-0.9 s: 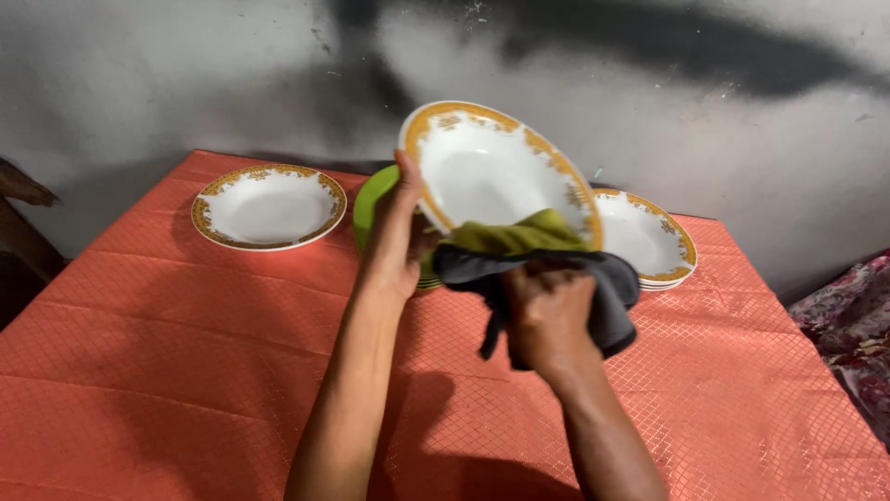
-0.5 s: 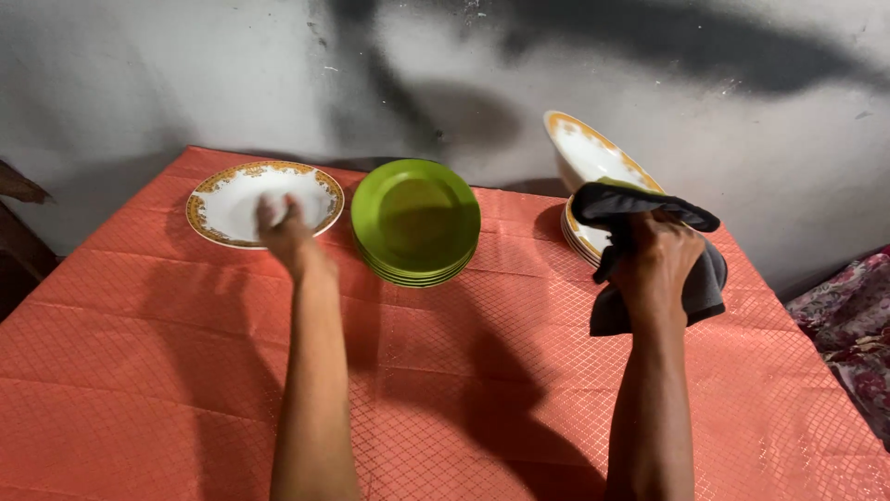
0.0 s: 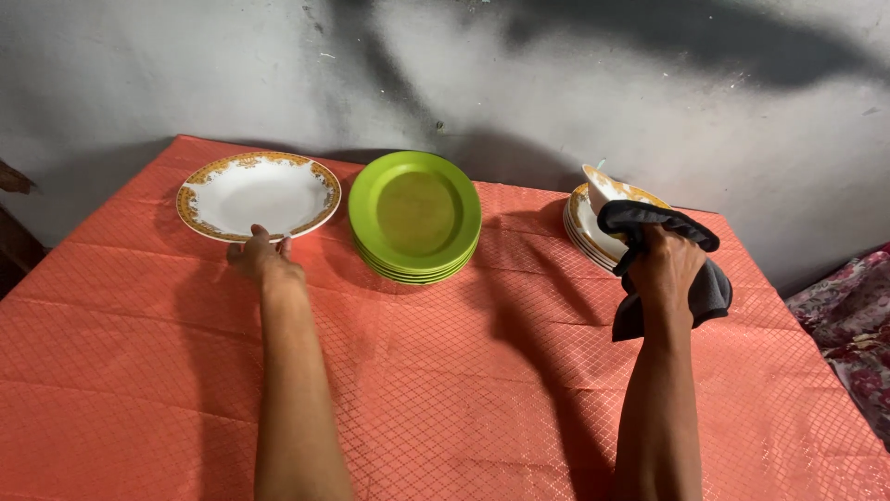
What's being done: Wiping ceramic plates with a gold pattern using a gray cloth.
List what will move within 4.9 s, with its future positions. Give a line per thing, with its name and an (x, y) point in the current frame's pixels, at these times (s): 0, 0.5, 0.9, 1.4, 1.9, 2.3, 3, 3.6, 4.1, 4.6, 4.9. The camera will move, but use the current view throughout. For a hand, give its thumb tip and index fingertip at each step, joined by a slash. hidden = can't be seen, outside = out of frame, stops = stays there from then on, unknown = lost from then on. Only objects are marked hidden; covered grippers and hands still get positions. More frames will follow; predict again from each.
white ceramic plate with gold pattern: (636, 214) (632, 222) (633, 225) (635, 226) (695, 252) stops
white ceramic plate with gold pattern: (259, 196) (268, 197) (226, 142) (309, 81) (466, 187) (545, 212) (546, 244) (532, 237) (544, 150) (537, 198) (537, 143)
gray and yellow-green cloth: (667, 262) (658, 270) (645, 272) (627, 266) (606, 248) (545, 262) (539, 264) (573, 272) (577, 271) (608, 264) (559, 267)
left hand: (256, 225)/(238, 241) (270, 217)/(265, 228) (234, 185)/(222, 191) (267, 137)/(265, 139) (389, 145)/(394, 157) (459, 174)/(469, 204) (495, 201)/(495, 225) (504, 201)/(499, 212) (449, 179)/(454, 174) (468, 167)/(454, 194) (436, 171)/(434, 171)
right hand: (644, 241)/(643, 243) (635, 251)/(630, 253) (623, 262)/(616, 263) (598, 257)/(595, 243) (630, 187)/(637, 176) (468, 257)/(479, 196) (493, 246)/(491, 205) (606, 186)/(600, 189) (562, 215)/(580, 207) (590, 208)/(622, 193) (550, 211)/(559, 202)

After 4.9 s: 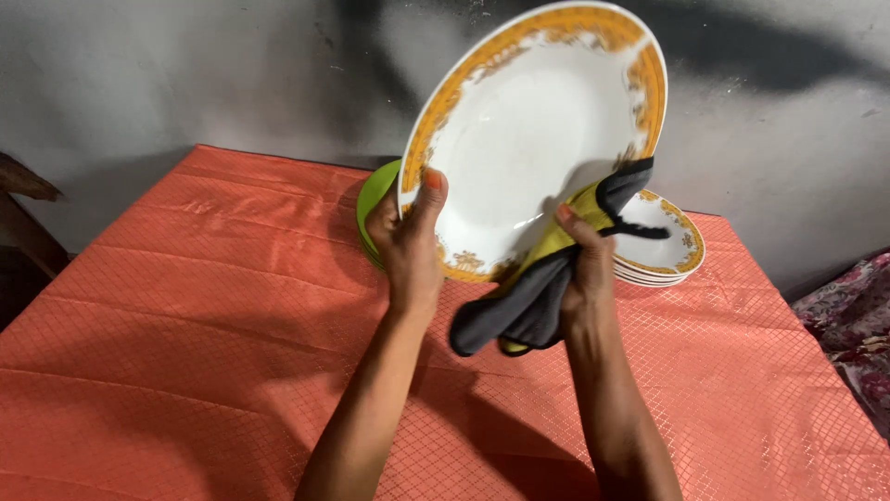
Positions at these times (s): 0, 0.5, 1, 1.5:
white ceramic plate with gold pattern: (531, 143) (610, 115) (467, 180) (554, 217)
gray and yellow-green cloth: (559, 264) (611, 257) (530, 235) (536, 265)
left hand: (438, 172)/(436, 172) (419, 160)/(418, 146) (377, 148)/(389, 155) (516, 221)/(518, 219)
right hand: (549, 211)/(558, 202) (614, 208)/(649, 212) (521, 287)/(509, 227) (524, 265)/(522, 202)

